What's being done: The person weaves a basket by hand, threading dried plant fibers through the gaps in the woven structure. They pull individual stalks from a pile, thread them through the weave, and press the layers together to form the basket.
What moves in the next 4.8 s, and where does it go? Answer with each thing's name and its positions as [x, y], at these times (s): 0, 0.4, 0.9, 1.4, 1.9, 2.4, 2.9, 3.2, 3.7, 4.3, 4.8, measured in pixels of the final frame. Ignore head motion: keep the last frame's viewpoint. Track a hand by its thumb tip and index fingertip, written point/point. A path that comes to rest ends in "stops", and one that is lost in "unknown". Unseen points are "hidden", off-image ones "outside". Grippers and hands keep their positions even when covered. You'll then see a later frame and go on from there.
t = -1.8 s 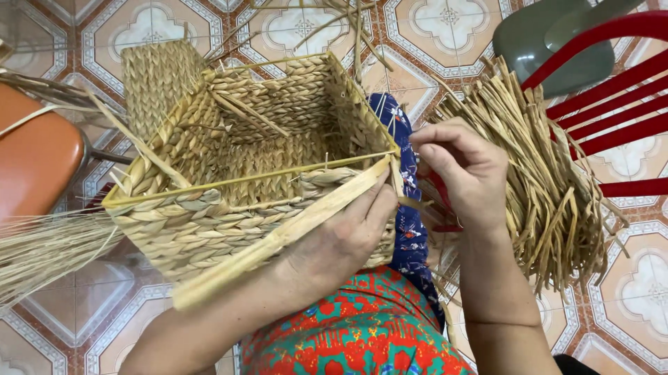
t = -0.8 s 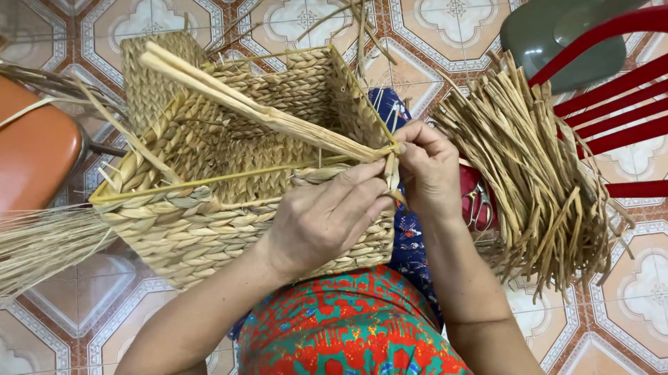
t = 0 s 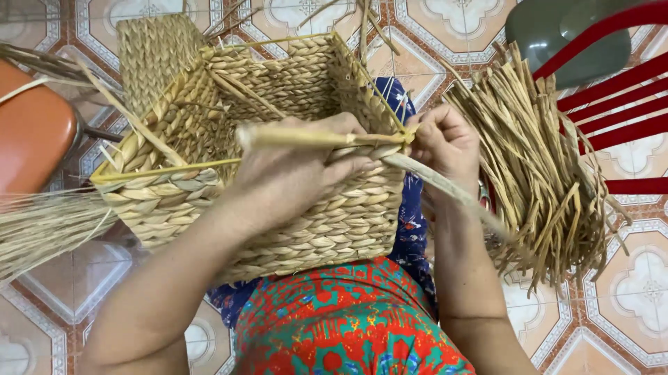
large woven rectangular basket: [256, 161] [251, 164] [254, 166] [251, 163] [253, 165] [252, 171] [248, 183] [242, 188] [238, 195] [242, 194] [244, 187]
left hand: [368, 170]/[352, 147] [380, 161]/[376, 147] [382, 159]/[370, 150] [373, 161]/[375, 138] [375, 169]/[386, 142] [372, 167]/[387, 137] [368, 179]/[391, 144] [369, 183]/[389, 150] [350, 179]/[378, 149] [379, 169]/[383, 155] [406, 171]/[395, 145]
right hand: [424, 126]/[424, 128] [417, 134]/[421, 133] [414, 140]/[412, 135] [456, 118]/[452, 106] [433, 126]/[424, 126] [450, 145]/[450, 153] [408, 166]/[406, 156] [393, 174]/[389, 166] [372, 162]/[377, 157] [413, 216]/[419, 200] [403, 146]/[400, 135]

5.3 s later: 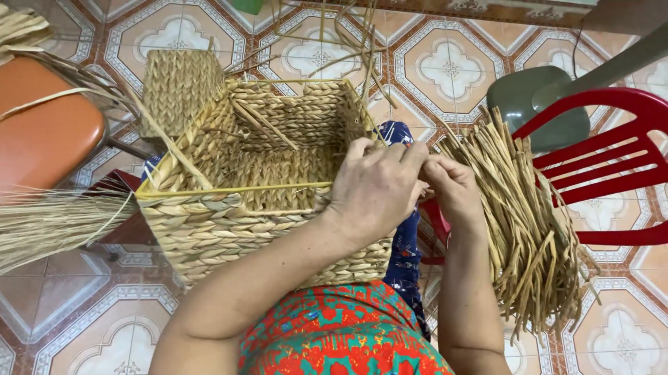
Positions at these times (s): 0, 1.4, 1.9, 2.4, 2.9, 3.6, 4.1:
large woven rectangular basket: [269, 185] [323, 197] [318, 165] [316, 166] [317, 166] [315, 163] [315, 160]
left hand: [419, 180]/[419, 153] [202, 106]/[187, 106] [171, 133]/[163, 129] [167, 131]/[161, 127] [167, 127]/[162, 124] stops
right hand: [429, 167]/[417, 159] [467, 164]/[458, 161] [441, 167]/[440, 167] [438, 164]/[440, 160] [442, 165]/[441, 160] [438, 162]/[441, 154] [437, 162]/[440, 154]

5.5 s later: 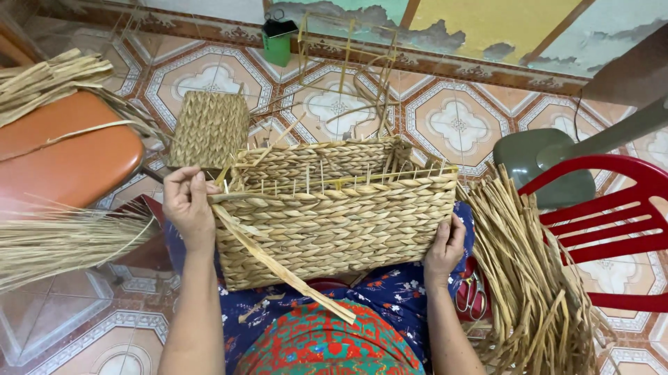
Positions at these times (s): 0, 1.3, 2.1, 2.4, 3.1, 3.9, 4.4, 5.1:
large woven rectangular basket: [334, 214] [331, 217] [303, 209] [299, 205] [299, 207] [297, 209] [304, 206] [303, 202]
left hand: [199, 175]/[194, 170] [201, 176]/[197, 171] [205, 202]/[208, 182] [211, 196]/[206, 190] [224, 203]/[229, 184] [240, 211]/[232, 198] [226, 190]/[219, 184] [240, 193]/[235, 188]
right hand: [445, 222]/[449, 213] [445, 222]/[450, 213] [358, 232]/[350, 229] [261, 216]/[246, 197] [258, 202]/[261, 191] [249, 198]/[244, 190] [276, 191]/[267, 155] [267, 204]/[262, 171]

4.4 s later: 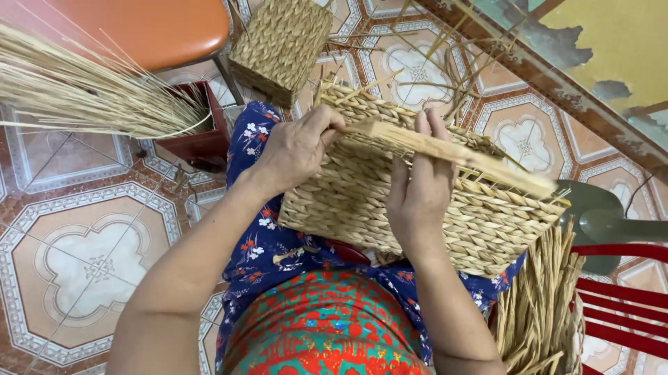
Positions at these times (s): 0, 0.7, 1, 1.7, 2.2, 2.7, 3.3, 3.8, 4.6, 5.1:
large woven rectangular basket: [412, 187] [409, 182] [417, 183] [416, 183] [422, 186] [421, 187] [422, 183] [422, 183] [426, 189] [429, 184]
left hand: [335, 129]/[334, 119] [347, 138]/[345, 131] [348, 142]/[356, 135] [339, 134]/[340, 113] [363, 156]/[367, 140] [357, 139]/[359, 129] [369, 147]/[381, 141] [363, 132]/[365, 132] [340, 118]/[343, 122] [329, 114]/[332, 122]
right hand: [396, 159]/[417, 118] [386, 171]/[409, 135] [383, 153]/[393, 134] [383, 166]/[397, 155] [398, 161]/[398, 151] [363, 161]/[371, 163] [397, 158]/[406, 142] [405, 173]/[417, 168] [551, 234]/[554, 223] [533, 248]/[513, 239]

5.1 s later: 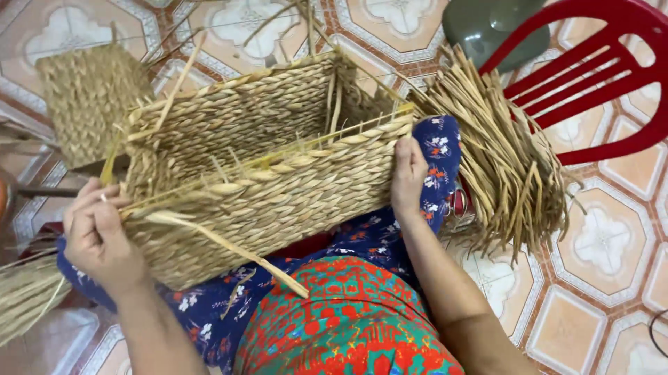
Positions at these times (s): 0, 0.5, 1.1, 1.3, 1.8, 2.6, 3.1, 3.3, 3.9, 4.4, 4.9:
large woven rectangular basket: [266, 172] [267, 176] [271, 181] [259, 182] [222, 187] [255, 172] [255, 174] [260, 173] [259, 172] [264, 171] [243, 178]
flat dried plant stalk: hidden hidden [475, 109] [460, 89] [271, 200] hidden hidden hidden hidden hidden hidden
long dried plant stalk: hidden hidden hidden hidden hidden hidden hidden hidden [483, 132] [554, 93] [436, 134]
left hand: [104, 206]/[125, 203] [99, 195]/[115, 198] [97, 198]/[117, 200] [83, 204]/[84, 199] [133, 198]/[113, 192] [127, 193]/[116, 189] [126, 206]/[117, 202] [130, 204]/[120, 200] [130, 201]/[121, 201] [132, 196]/[124, 193] [137, 190]/[122, 189]
right hand: [404, 140]/[389, 142] [462, 113]/[460, 106] [466, 90]/[467, 81] [452, 71]/[446, 66] [200, 217]/[184, 205] [576, 135]/[579, 128] [518, 93]/[518, 86] [474, 103]/[469, 99] [459, 95]/[465, 87] [597, 3]/[578, 9] unknown

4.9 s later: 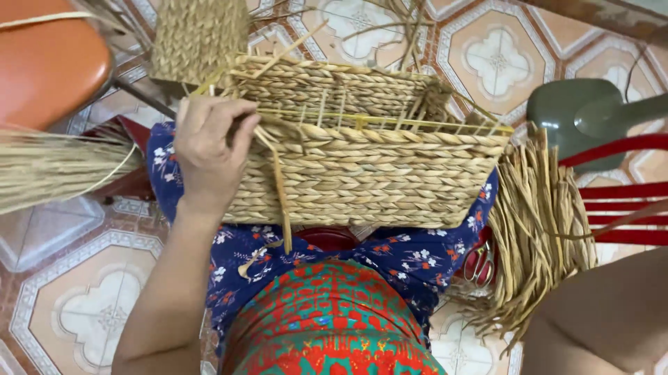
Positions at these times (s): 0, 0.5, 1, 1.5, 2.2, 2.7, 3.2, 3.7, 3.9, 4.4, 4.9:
large woven rectangular basket: [350, 148] [328, 141] [324, 139] [326, 145] [328, 144] [331, 142] [333, 144] stops
long dried plant stalk: [538, 186] [365, 171] [356, 172] [357, 171] [357, 183] [308, 220] [307, 219] [332, 179] [363, 168] [395, 151] [380, 152]
left hand: [256, 118]/[249, 111] [250, 136]/[237, 129] [249, 144]/[240, 136] [254, 115]/[248, 105] [261, 117]/[255, 107] [279, 117]/[281, 109] [268, 128]/[262, 105] [273, 115]/[270, 109] [288, 122]/[289, 117] [281, 120]/[281, 107] [304, 122]/[305, 113]

